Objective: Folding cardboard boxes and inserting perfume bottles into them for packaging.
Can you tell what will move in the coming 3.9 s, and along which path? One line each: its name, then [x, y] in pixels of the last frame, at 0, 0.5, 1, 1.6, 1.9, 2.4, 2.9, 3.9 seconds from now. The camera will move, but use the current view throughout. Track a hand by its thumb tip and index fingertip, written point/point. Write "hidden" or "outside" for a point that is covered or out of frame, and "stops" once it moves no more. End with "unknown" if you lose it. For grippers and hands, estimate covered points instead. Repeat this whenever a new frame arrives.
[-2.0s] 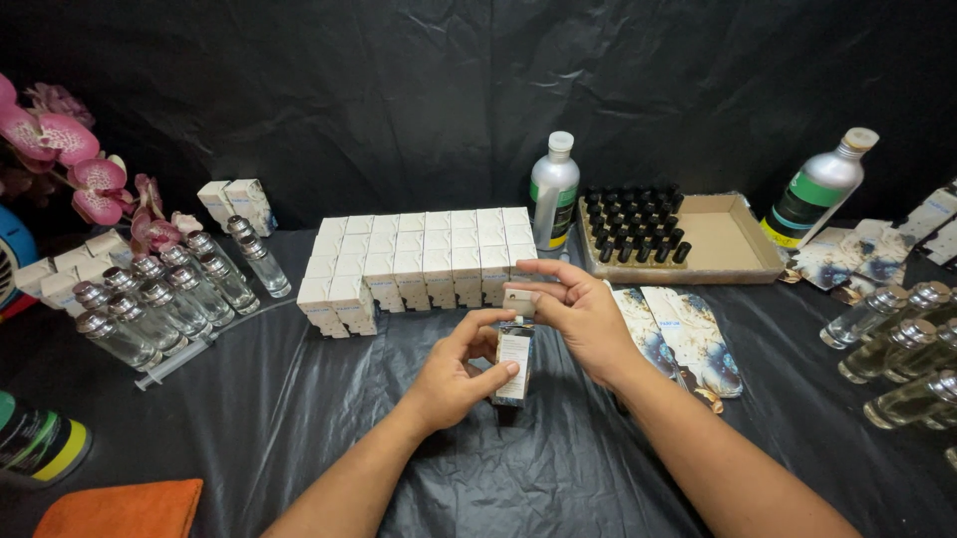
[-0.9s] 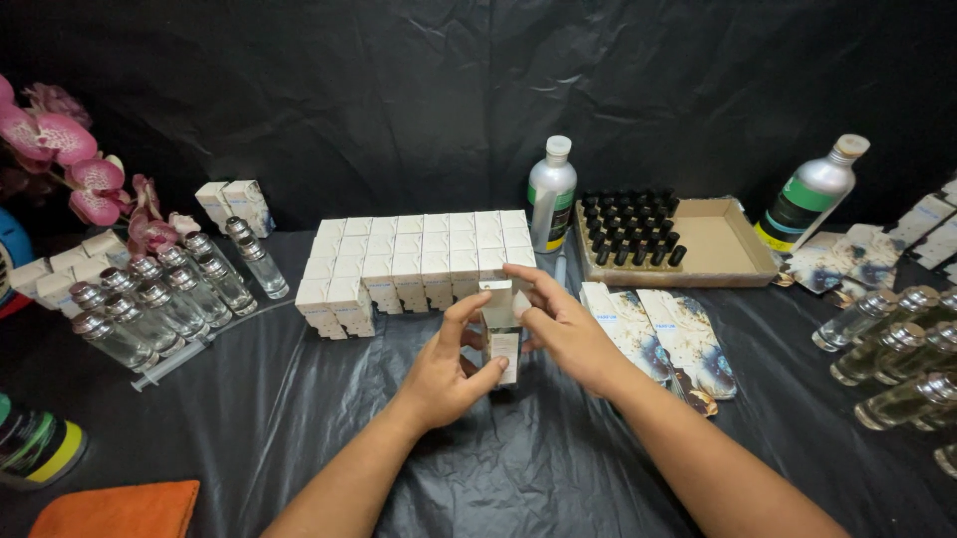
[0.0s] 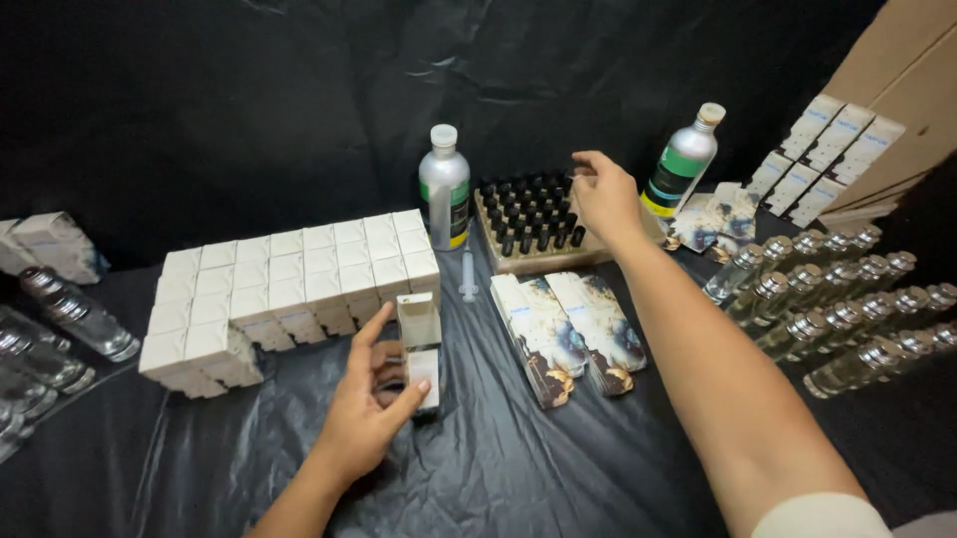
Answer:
black-capped glass perfume bottle: hidden [573, 195] [577, 162] [411, 328] [400, 329] hidden hidden hidden
left hand: [424, 377]/[385, 304] [422, 376]/[385, 300] [417, 374]/[387, 306] [420, 387]/[400, 328] [417, 381]/[393, 326] [412, 373]/[382, 307] [417, 380]/[401, 325] [414, 375]/[386, 329]
right hand: [583, 177]/[573, 156] [565, 186]/[568, 169] [583, 146]/[586, 128] [413, 317]/[411, 283] [399, 332]/[397, 307] [404, 346]/[399, 328] [397, 346]/[405, 271] [410, 324]/[401, 316]

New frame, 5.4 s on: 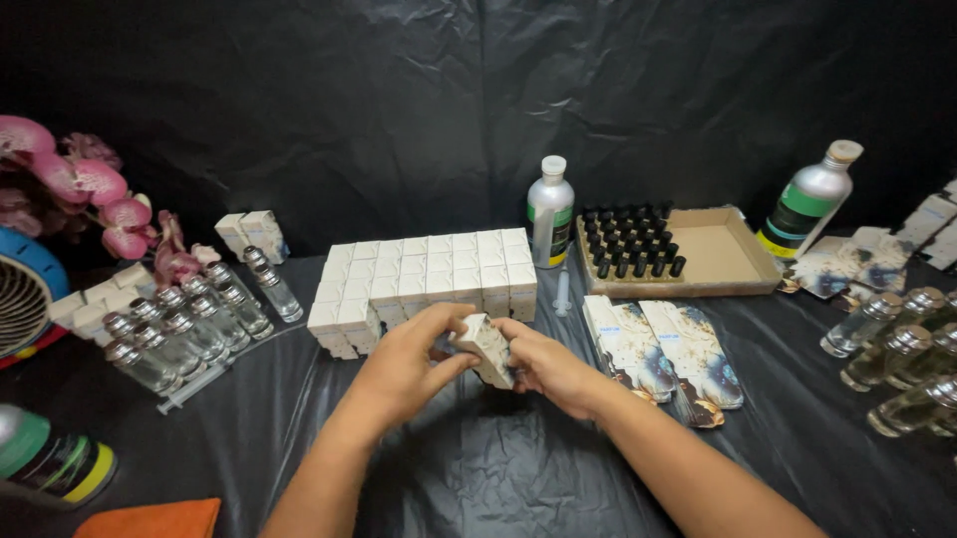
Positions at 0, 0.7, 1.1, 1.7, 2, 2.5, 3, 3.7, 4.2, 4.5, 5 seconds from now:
white floral-print perfume box: [486, 351] [397, 340] [392, 327] [384, 325] stops
left hand: [474, 360]/[463, 328] [392, 355]/[399, 330] [391, 337]/[391, 320] [422, 362]/[412, 347] [422, 363]/[412, 348] [421, 364]/[412, 348] [420, 364]/[412, 347] [421, 364]/[412, 348] [429, 371]/[417, 363] [437, 375]/[426, 378] [473, 381]/[463, 384]
right hand: [508, 362]/[473, 334] [486, 366]/[481, 325] [489, 372]/[479, 340] [485, 375]/[475, 348] [484, 376]/[474, 350] [484, 376]/[474, 353] [485, 377]/[475, 353] [484, 378]/[475, 355] [485, 378]/[475, 356] [487, 371]/[476, 354] [607, 316]/[623, 300]

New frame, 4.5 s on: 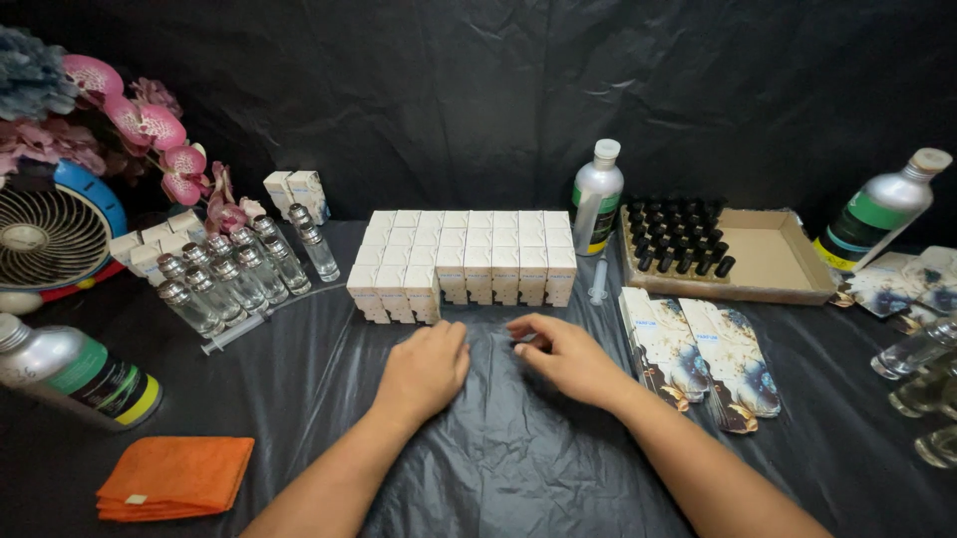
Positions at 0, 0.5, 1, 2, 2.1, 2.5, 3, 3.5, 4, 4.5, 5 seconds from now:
white floral-print perfume box: [664, 344] [664, 344] [658, 347] [542, 302] [537, 301] [533, 307] [550, 304] [536, 294] [552, 301] stops
left hand: [467, 347]/[456, 349] [503, 357]/[492, 359] [539, 353]/[520, 360] [536, 330]/[532, 324] [519, 313]/[526, 303] [514, 307]/[523, 287] [556, 351]/[538, 343] [538, 330]/[538, 334] [548, 340]/[544, 348] [541, 332]/[538, 338] [545, 338]/[540, 343]
right hand: [518, 348]/[508, 330] [645, 307]/[663, 293] [652, 333]/[669, 297] [571, 293]/[578, 268] [563, 294]/[564, 266] [547, 292]/[546, 284] [561, 283]/[563, 272] [524, 322]/[548, 273] [549, 294]/[570, 256] [532, 324]/[545, 281] [541, 302]/[555, 265]

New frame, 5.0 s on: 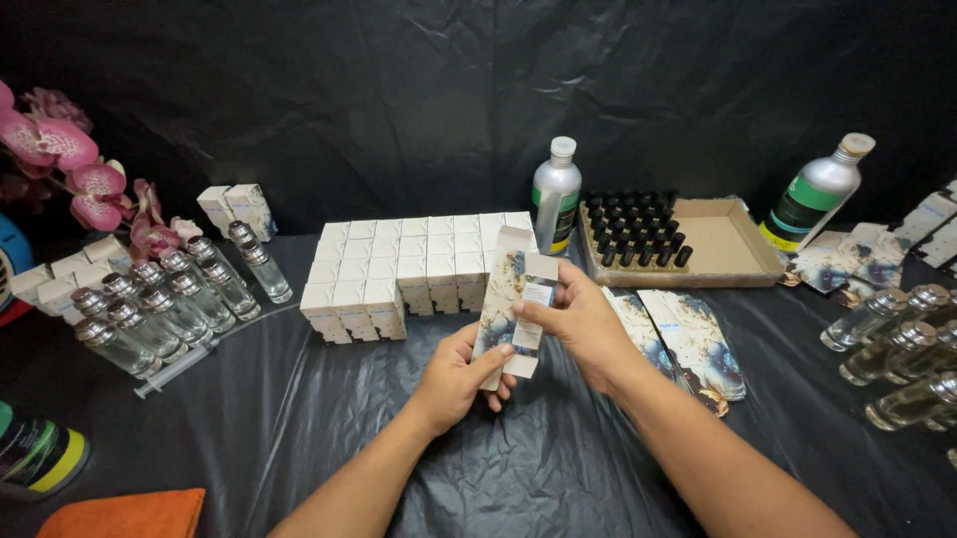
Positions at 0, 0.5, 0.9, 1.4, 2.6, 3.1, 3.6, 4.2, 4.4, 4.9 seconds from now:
white floral-print perfume box: [514, 306] [512, 305] [518, 309] [512, 334] [511, 328] [520, 301] [497, 334] [509, 298] [503, 297] [517, 311]
left hand: [515, 345]/[510, 350] [511, 343]/[509, 345] [516, 349]/[512, 352] [512, 345]/[509, 339] [512, 347]/[509, 338] [500, 344]/[495, 339] [456, 299]/[453, 301] [496, 326]/[497, 329] [495, 323]/[495, 332] [503, 335]/[503, 347]
right hand: [507, 309]/[519, 268] [499, 330]/[510, 295] [513, 312]/[523, 272] [511, 308]/[515, 281] [510, 301]/[513, 284] [528, 277]/[538, 261] [509, 380]/[496, 342] [487, 339]/[494, 316] [486, 332]/[498, 304] [505, 318]/[513, 282]

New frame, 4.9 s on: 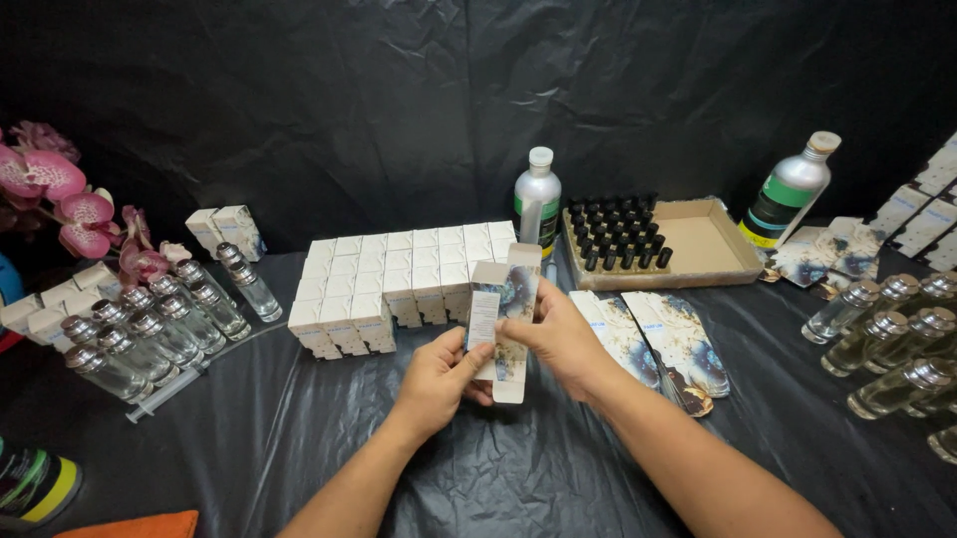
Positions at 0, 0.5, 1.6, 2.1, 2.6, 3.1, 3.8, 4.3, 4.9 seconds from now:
white floral-print perfume box: [502, 320] [511, 335] [478, 345] [481, 347] [500, 347] [513, 380] stops
left hand: [489, 344]/[490, 356] [501, 353]/[498, 366] [509, 356]/[468, 322] [510, 361]/[464, 307] [499, 362]/[485, 315] [511, 380]/[504, 335] stops
right hand: [490, 327]/[498, 292] [512, 302]/[521, 267] [478, 327]/[482, 282] [480, 332]/[468, 304] [495, 331]/[495, 299] [511, 286]/[498, 288] [503, 309]/[499, 295] [513, 306]/[499, 292] [502, 308]/[499, 297]

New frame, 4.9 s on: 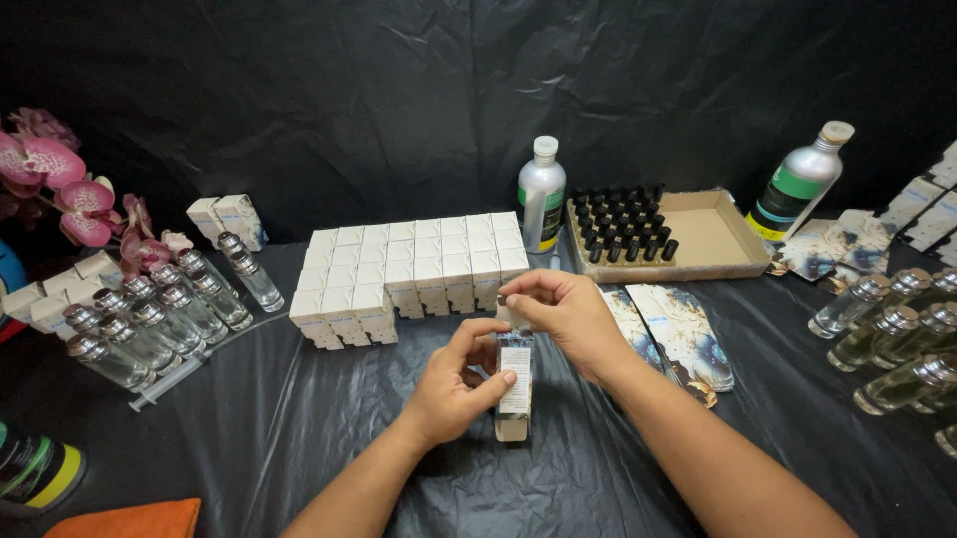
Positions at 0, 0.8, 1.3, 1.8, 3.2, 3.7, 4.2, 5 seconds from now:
white floral-print perfume box: [513, 377] [513, 379] [509, 376] [506, 376] [504, 373] [507, 367] [502, 365] [491, 305]
left hand: [512, 377]/[507, 330] [510, 376]/[507, 332] [505, 371]/[505, 329] [500, 368]/[502, 328] [499, 367]/[499, 325] [500, 361]/[494, 318] [496, 357]/[477, 314] [451, 319]/[431, 304]
right hand: [504, 300]/[501, 289] [503, 303]/[498, 298] [504, 303]/[496, 295] [511, 302]/[495, 294] [514, 308]/[490, 295] [511, 311]/[490, 305] [507, 322]/[488, 311] [502, 320]/[515, 245]

